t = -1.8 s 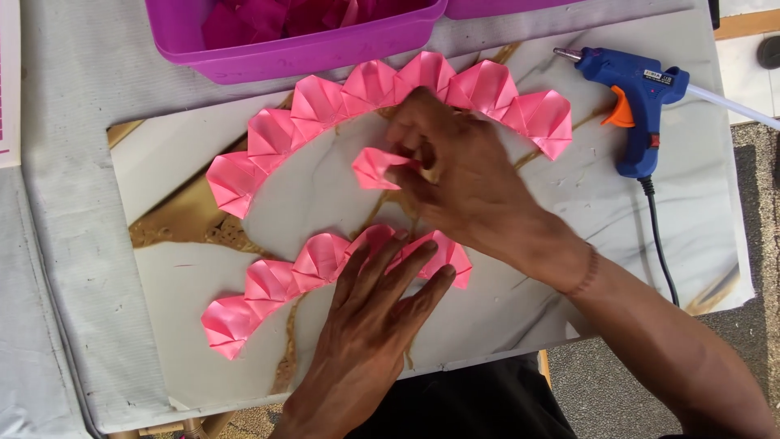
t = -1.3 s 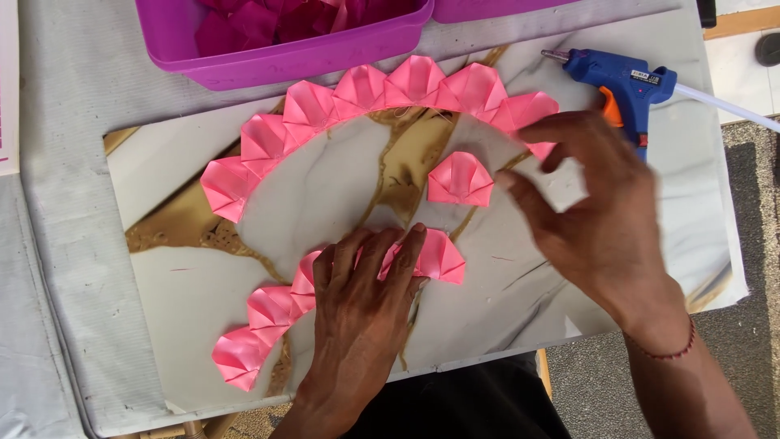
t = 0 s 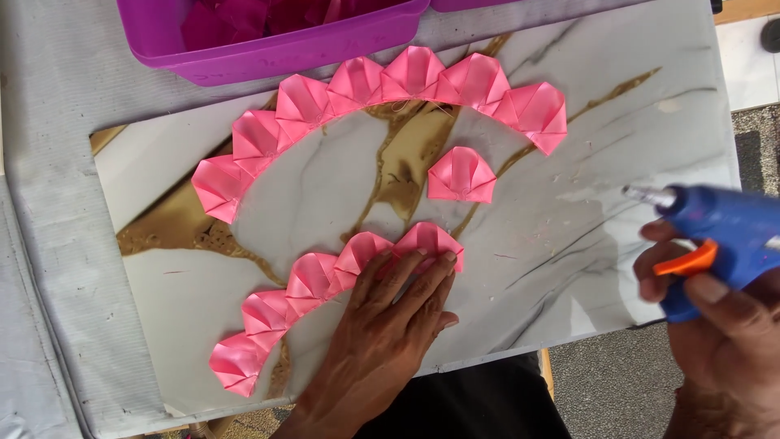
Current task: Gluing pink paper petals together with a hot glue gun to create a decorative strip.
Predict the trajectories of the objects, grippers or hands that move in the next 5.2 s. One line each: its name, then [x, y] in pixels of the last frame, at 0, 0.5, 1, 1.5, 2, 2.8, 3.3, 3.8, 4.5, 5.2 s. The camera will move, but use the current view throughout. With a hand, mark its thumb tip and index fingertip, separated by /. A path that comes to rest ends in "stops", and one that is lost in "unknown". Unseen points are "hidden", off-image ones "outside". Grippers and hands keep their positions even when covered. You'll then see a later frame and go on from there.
blue hot glue gun: [725, 232] [577, 307] [553, 314] [559, 318] [549, 317] [544, 317] [540, 316] [541, 315] [542, 313] [542, 306]
left hand: [458, 313]/[449, 269] [452, 303]/[449, 262] stops
right hand: [698, 283]/[699, 205] [569, 333]/[601, 302] [544, 337]/[587, 308] [547, 338]/[590, 311] [541, 340]/[582, 311] [536, 342]/[577, 311] [532, 340]/[572, 309] [532, 340]/[575, 307] [532, 334]/[575, 305] [532, 331]/[572, 301]

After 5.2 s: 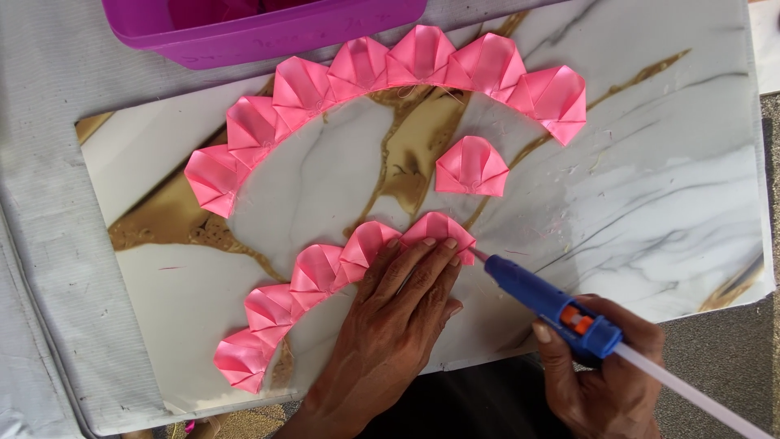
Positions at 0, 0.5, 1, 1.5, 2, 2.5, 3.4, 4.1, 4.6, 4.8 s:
blue hot glue gun: [556, 307] [552, 309] [549, 311] [549, 316] [550, 320] [552, 323] [557, 317] [567, 304] [715, 219] [721, 149]
right hand: [544, 331]/[586, 300] [541, 331]/[587, 302] [538, 333]/[584, 306] [540, 336]/[586, 308] [539, 339]/[587, 311] [542, 345]/[589, 316] [544, 337]/[593, 310] [550, 324]/[599, 300] [717, 240]/[746, 214] [714, 177]/[743, 161]

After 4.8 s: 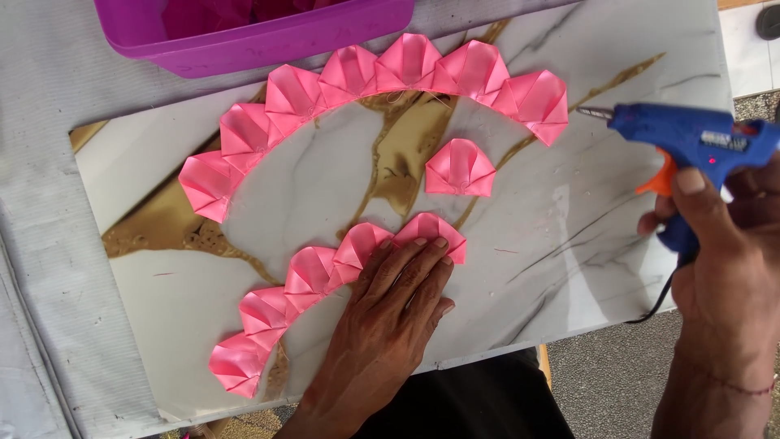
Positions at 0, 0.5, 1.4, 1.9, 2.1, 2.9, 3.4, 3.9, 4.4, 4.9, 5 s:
blue hot glue gun: [690, 146] [640, 42] [623, 58] stops
single folded pink petal: [459, 169] [459, 169] [462, 176] [494, 243] stops
left hand: [451, 298]/[446, 263] [454, 300]/[447, 263] [455, 298]/[448, 263] [452, 298]/[445, 260] [453, 297]/[446, 262] [433, 298]/[465, 257] [446, 299]/[462, 250] [435, 306]/[462, 249] [432, 302]/[464, 251] stops
right hand: [685, 173]/[712, 158] [645, 61]/[687, 70] [475, 160]/[483, 158] [506, 228]/[518, 228] [502, 233]/[516, 234] [495, 235]/[507, 237] [494, 236]/[507, 241] [498, 237]/[509, 241] [512, 238]/[527, 228] [521, 240]/[523, 231] [516, 243]/[518, 234]

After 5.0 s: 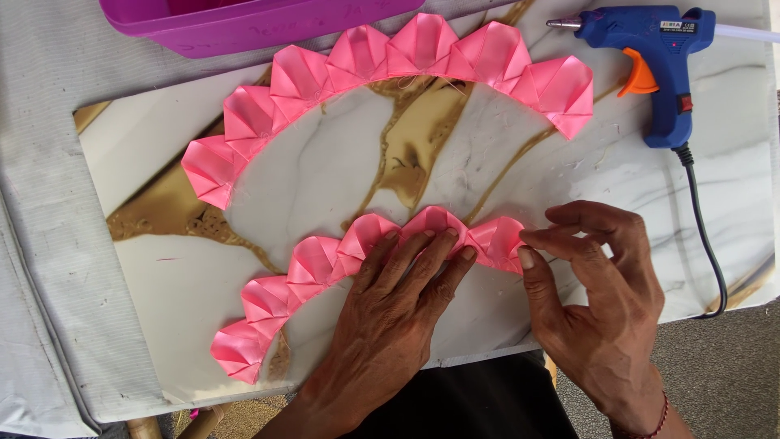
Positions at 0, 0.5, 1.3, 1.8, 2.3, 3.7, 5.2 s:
single folded pink petal: [497, 243] [500, 239] [494, 242] [502, 240] [491, 247] [517, 318] [519, 340]
shorter pink petal strip: [316, 262] [316, 262] [316, 262] [316, 262] [316, 262] [318, 273] [332, 279]
left hand: [431, 296]/[471, 248] [432, 292]/[472, 252] [449, 291]/[454, 253] [448, 289]/[457, 246] [450, 292]/[456, 258] [448, 314]/[458, 318] [469, 327]/[444, 326]
right hand: [527, 243]/[529, 234] [535, 266]/[491, 254] [518, 289]/[470, 248] [485, 278]/[466, 245] [528, 244]/[493, 223] [507, 332]/[508, 339] [488, 351]/[491, 316]

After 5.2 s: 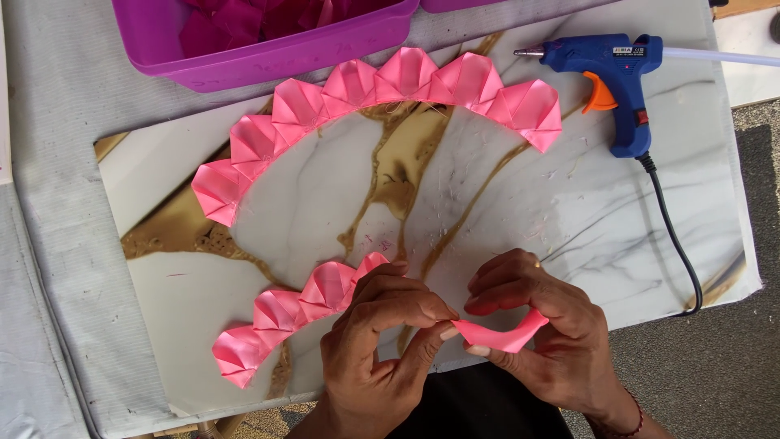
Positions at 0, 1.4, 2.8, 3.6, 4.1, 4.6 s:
single folded pink petal: [501, 334] [508, 303] [524, 273] [615, 235] [606, 241] [617, 296]
longer pink petal strip: [351, 87] [351, 87] [349, 88] [260, 190] [241, 219] [245, 202]
shorter pink petal strip: [329, 287] [326, 284] [341, 278] [429, 235] [423, 243] [441, 248]
left hand: [453, 321]/[429, 320] [429, 292]/[431, 276] [209, 206]/[173, 161] [178, 326]/[170, 300] [259, 274]/[246, 233] [299, 213]/[297, 162]
right hand: [472, 345]/[475, 314] [489, 313]/[510, 276] [492, 257]/[490, 244] [596, 218]/[599, 216] [430, 261]/[421, 222] [452, 239]/[452, 239]

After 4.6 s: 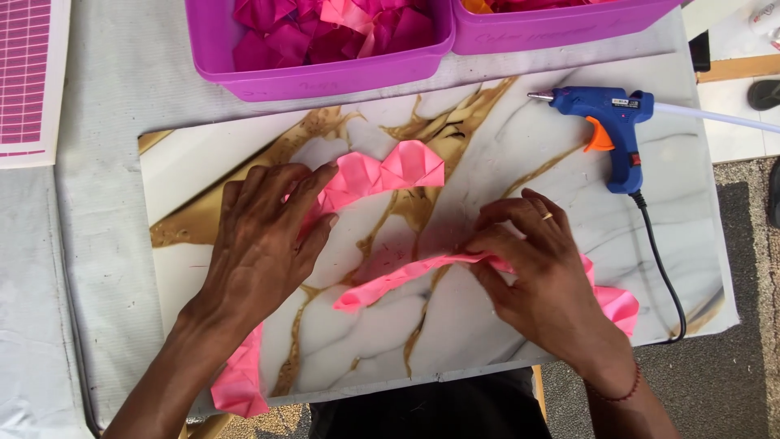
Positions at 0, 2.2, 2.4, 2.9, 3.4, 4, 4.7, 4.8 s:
blue hot glue gun: [612, 116] hidden [543, 292] [495, 271] [494, 279] [499, 281] [494, 279] [489, 281]
single folded pink petal: [615, 310] [634, 318] stops
longer pink petal strip: [283, 201] [264, 272] stops
shorter pink petal strip: [457, 259] [535, 184] stops
left hand: [329, 217]/[335, 170] [374, 266]/[384, 225] [376, 272]/[384, 232] [378, 281]/[393, 244] [370, 274]/[390, 242] [359, 269]/[392, 245] [364, 269]/[392, 245] [367, 271]/[391, 245]

